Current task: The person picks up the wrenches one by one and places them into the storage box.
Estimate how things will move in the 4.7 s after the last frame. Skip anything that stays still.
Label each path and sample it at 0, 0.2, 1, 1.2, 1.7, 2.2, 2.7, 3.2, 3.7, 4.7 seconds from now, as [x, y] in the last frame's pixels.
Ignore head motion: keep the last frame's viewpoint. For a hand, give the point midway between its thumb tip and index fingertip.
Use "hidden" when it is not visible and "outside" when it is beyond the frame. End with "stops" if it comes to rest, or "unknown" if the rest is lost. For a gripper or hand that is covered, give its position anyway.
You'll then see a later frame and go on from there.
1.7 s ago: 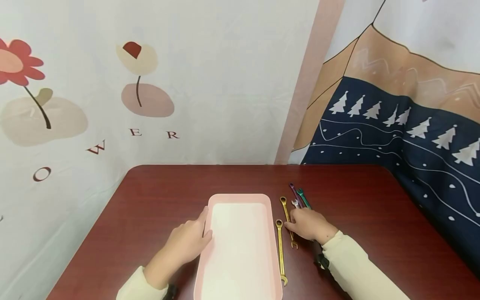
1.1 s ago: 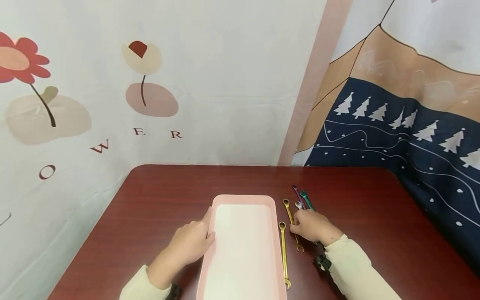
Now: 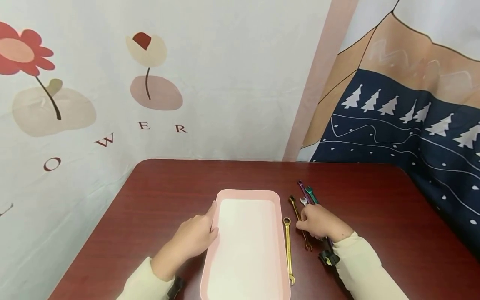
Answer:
smaller gold wrench: [301, 223] [301, 223] [303, 222] [303, 221] [303, 218] [296, 205] [289, 201] [277, 208] [266, 226] [253, 247]
right hand: [296, 228] [296, 227] [298, 227] [297, 224] [295, 219] [291, 210] [278, 205] [266, 205] [255, 221] [241, 243]

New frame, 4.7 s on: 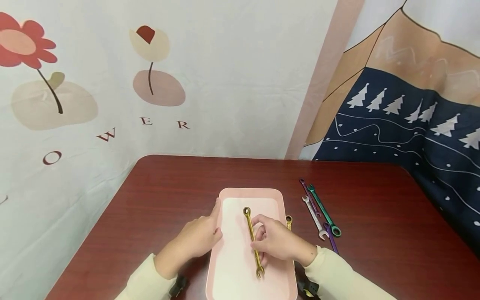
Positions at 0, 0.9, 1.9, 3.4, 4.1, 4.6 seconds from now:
smaller gold wrench: [253, 242] [251, 245] [244, 248] stops
right hand: [242, 238] [240, 240] [241, 245] [286, 214] [287, 231] [290, 235]

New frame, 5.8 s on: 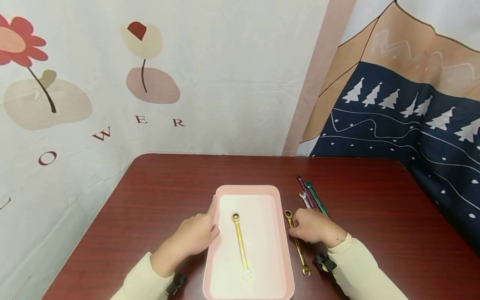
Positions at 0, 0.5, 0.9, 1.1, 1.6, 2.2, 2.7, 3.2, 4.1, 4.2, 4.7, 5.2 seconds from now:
larger gold wrench: [297, 243] [299, 242] [301, 240] [301, 237] [297, 226] [296, 212] [291, 209] [282, 210] [261, 222] [260, 222] [255, 229] [253, 236]
right hand: [290, 234] [291, 233] [290, 230] [289, 228] [287, 216] [288, 204] [280, 199] [270, 200] [252, 216] [251, 218] [247, 227] [245, 230]

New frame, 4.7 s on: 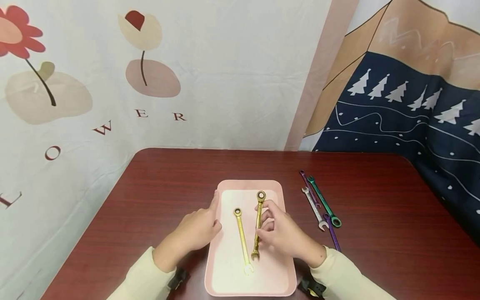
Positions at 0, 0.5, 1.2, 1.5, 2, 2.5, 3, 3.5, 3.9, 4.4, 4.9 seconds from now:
larger gold wrench: [258, 226] [255, 233] [254, 240] [252, 242] stops
right hand: [249, 225] [247, 228] [246, 233] [244, 234] [244, 235] [250, 224] [265, 209] [289, 198] [307, 194] [313, 196] [315, 202]

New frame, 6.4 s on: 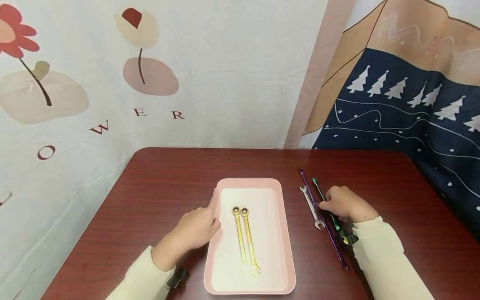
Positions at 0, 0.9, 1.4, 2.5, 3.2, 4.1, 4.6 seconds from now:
green wrench: [326, 204] [327, 199] [322, 193] [299, 194] [286, 196] [264, 220] [260, 227]
right hand: [318, 209] [320, 202] [317, 198] [292, 200] [274, 191] [252, 207] [252, 207]

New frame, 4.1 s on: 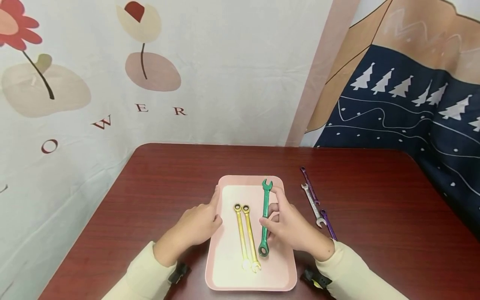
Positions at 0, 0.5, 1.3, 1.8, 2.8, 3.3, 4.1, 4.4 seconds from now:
green wrench: [265, 217] [262, 224] [263, 228] [260, 235] [256, 239] [242, 240] stops
right hand: [254, 205] [254, 205] [252, 227] [250, 234] [246, 235] [241, 244] [251, 230] [267, 216]

